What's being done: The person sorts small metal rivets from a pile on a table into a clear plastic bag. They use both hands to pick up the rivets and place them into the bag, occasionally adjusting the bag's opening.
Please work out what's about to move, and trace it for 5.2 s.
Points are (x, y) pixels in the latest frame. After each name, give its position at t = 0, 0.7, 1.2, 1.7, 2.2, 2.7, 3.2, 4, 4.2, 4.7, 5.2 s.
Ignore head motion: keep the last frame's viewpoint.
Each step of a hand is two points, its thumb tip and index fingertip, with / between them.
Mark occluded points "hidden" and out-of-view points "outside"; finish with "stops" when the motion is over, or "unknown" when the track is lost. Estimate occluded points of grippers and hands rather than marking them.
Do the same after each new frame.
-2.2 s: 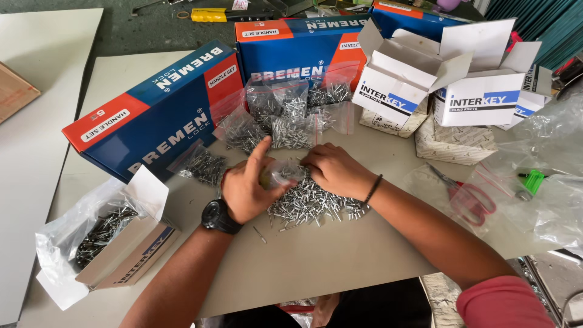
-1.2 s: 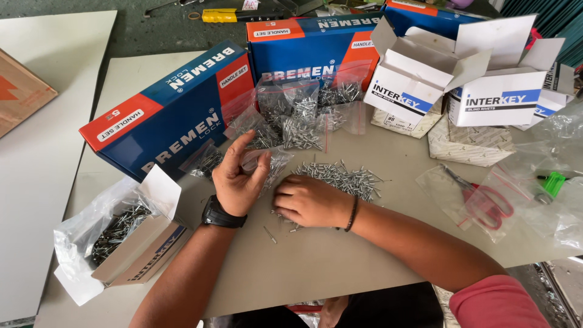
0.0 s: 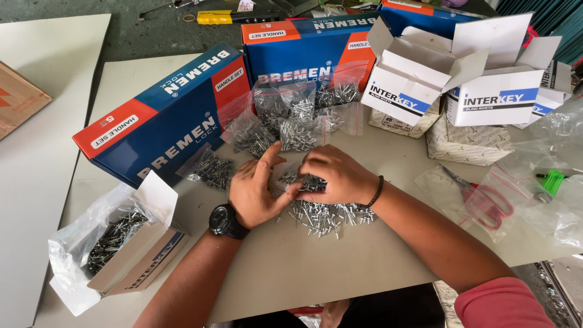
left hand: (300, 182)/(279, 142) (302, 195)/(284, 141) stops
right hand: (298, 196)/(302, 177) (315, 169)/(310, 165) (334, 182)/(338, 180) (354, 136)/(354, 130) (357, 146)/(357, 143) (329, 195)/(327, 179) (338, 172)/(333, 167) (347, 151)/(348, 142) (322, 192)/(328, 165) (331, 179)/(325, 175) (334, 154)/(333, 144)

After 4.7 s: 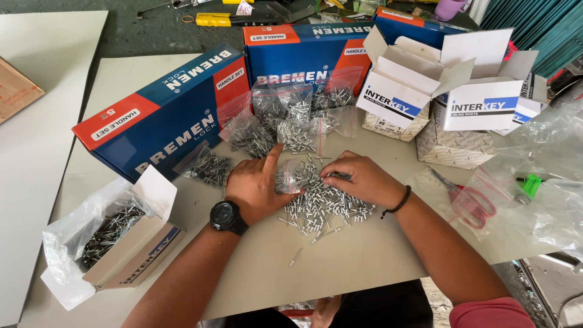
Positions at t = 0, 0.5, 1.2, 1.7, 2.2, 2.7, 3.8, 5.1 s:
clear plastic zip bag of rivets: (289, 177) (290, 177) (289, 177) (289, 177) (288, 178) (289, 177) (290, 175) (252, 154)
left hand: (297, 193)/(280, 143) (298, 194)/(281, 142) (298, 195)/(279, 141) (298, 195)/(280, 142) (299, 194)/(281, 141) (301, 193)/(281, 140) (293, 182)/(283, 158) (270, 160)/(249, 136)
right hand: (326, 179)/(320, 175) (330, 155)/(328, 146) (321, 157)/(324, 150) (317, 181)/(313, 177) (324, 164)/(320, 161) (321, 151)/(317, 147) (313, 181)/(313, 175) (311, 187)/(308, 185)

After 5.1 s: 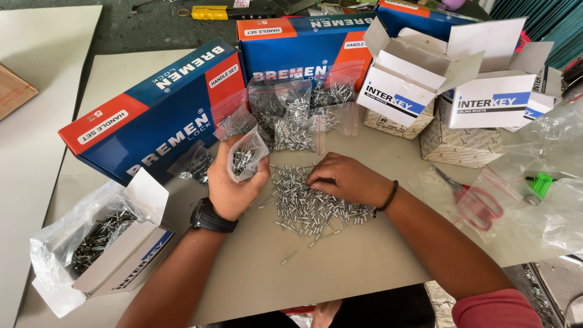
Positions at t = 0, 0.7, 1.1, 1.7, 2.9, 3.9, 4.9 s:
clear plastic zip bag of rivets: (247, 155) (288, 179) (289, 180) (283, 178) (285, 178) (282, 175) (243, 157)
left hand: (266, 161)/(244, 136) (294, 192)/(284, 161) (294, 190)/(287, 159) (296, 195)/(291, 155) (289, 195)/(280, 137) (292, 191)/(273, 130) (249, 155)/(221, 130)
right hand: (310, 188)/(307, 185) (332, 145)/(333, 136) (323, 155)/(315, 150) (321, 177)/(317, 174) (305, 187)/(302, 174) (331, 148)/(332, 138) (288, 173)/(279, 167)

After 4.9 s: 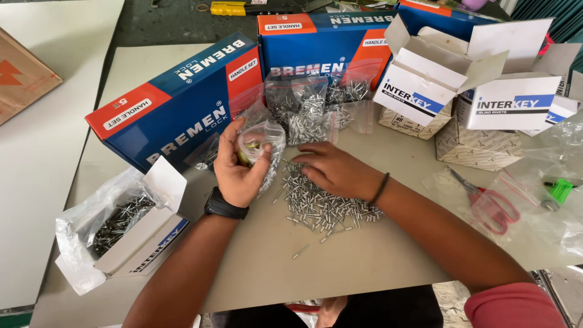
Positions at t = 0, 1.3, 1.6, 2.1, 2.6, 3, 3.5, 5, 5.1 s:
clear plastic zip bag of rivets: (261, 149) (272, 149) (273, 149) (276, 149) (277, 150) (276, 150) (294, 153) (308, 176) (309, 175)
pile of loose silver rivets: (326, 202) (347, 183) (336, 193) (346, 181) (346, 181) (342, 194) (343, 187) stops
left hand: (266, 148)/(240, 121) (277, 153)/(256, 124) (279, 152)/(258, 123) (280, 153)/(261, 124) (282, 154)/(262, 125) (282, 153)/(262, 124) (302, 166)/(276, 119) (308, 189)/(314, 166) (310, 192)/(315, 166)
right hand: (303, 167)/(294, 161) (288, 222)/(285, 210) (296, 184)/(290, 160) (298, 261)/(276, 224) (283, 218)/(282, 208) (304, 192)/(302, 178) (367, 199)/(365, 170) (356, 150)/(353, 143) (362, 142)/(361, 135)

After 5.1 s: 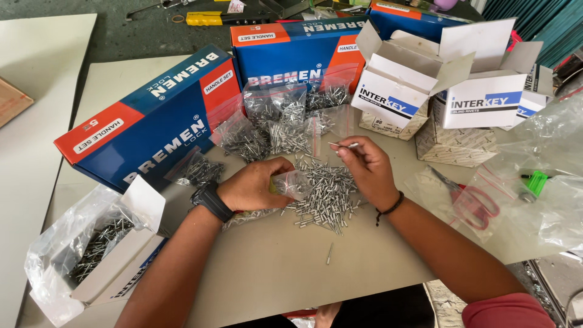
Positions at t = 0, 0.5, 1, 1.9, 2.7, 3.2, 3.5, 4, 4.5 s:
right hand: (340, 150)/(339, 143) (327, 184)/(329, 163) (332, 177)/(328, 173) (321, 206)/(319, 182) (333, 170)/(334, 161) (334, 184)/(335, 162) (321, 204)/(319, 189) (331, 208)/(332, 174) (337, 179)/(332, 176)

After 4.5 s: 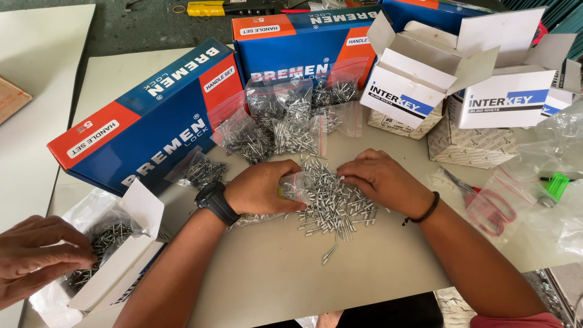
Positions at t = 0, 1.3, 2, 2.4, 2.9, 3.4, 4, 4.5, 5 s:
left hand: (304, 208)/(302, 175) (303, 208)/(303, 175) (304, 209)/(303, 176) (304, 209)/(303, 176) (301, 205)/(301, 179) (294, 198)/(299, 178) (303, 211)/(301, 176) stops
right hand: (345, 179)/(339, 176) (329, 192)/(326, 189) (329, 184)/(323, 167) (351, 158)/(357, 148) (330, 189)/(330, 185) (339, 174)/(334, 167) (332, 169)/(328, 155) (325, 186)/(317, 177) (326, 188)/(325, 184)

